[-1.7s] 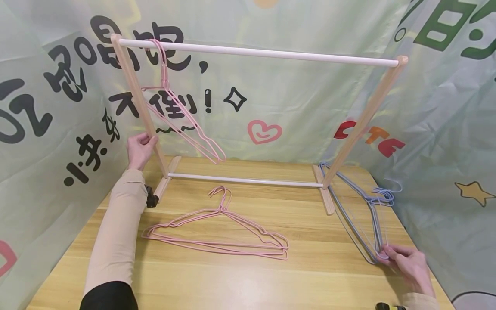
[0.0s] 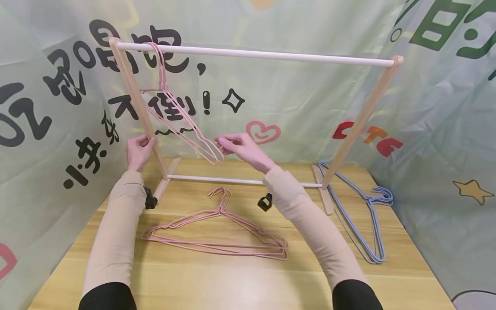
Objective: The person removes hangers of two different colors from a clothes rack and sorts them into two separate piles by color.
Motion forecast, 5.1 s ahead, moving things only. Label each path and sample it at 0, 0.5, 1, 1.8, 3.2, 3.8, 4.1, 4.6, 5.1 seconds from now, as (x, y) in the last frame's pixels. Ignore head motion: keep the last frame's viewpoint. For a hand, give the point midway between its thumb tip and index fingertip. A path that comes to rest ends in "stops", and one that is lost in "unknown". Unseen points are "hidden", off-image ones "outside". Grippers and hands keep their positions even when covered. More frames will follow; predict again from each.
pink wire hanger: (178, 119) (178, 120) (183, 119) (185, 119) (197, 132) (218, 153) (223, 162) (232, 187) (225, 214)
right hand: (221, 142) (204, 139) (210, 143) (211, 144) (229, 155) (250, 174) (258, 184) (272, 206) (275, 226)

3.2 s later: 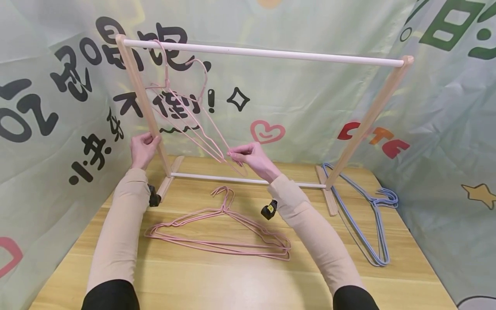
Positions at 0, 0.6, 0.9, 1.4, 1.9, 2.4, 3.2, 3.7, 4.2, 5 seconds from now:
pink wire hanger: (201, 131) (222, 152) (228, 161) (236, 186) (229, 214) (225, 228) stops
right hand: (233, 154) (254, 174) (262, 184) (275, 206) (278, 226) (275, 234) (270, 224) (223, 147) (206, 144) (208, 143)

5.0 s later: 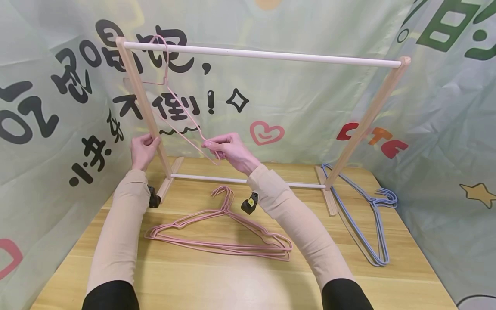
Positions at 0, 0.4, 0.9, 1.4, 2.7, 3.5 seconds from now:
pink wire hanger: (174, 116) (174, 115) (184, 125) (199, 143) (218, 191) (223, 229)
right hand: (207, 144) (207, 145) (216, 154) (233, 168) (268, 208) (275, 234)

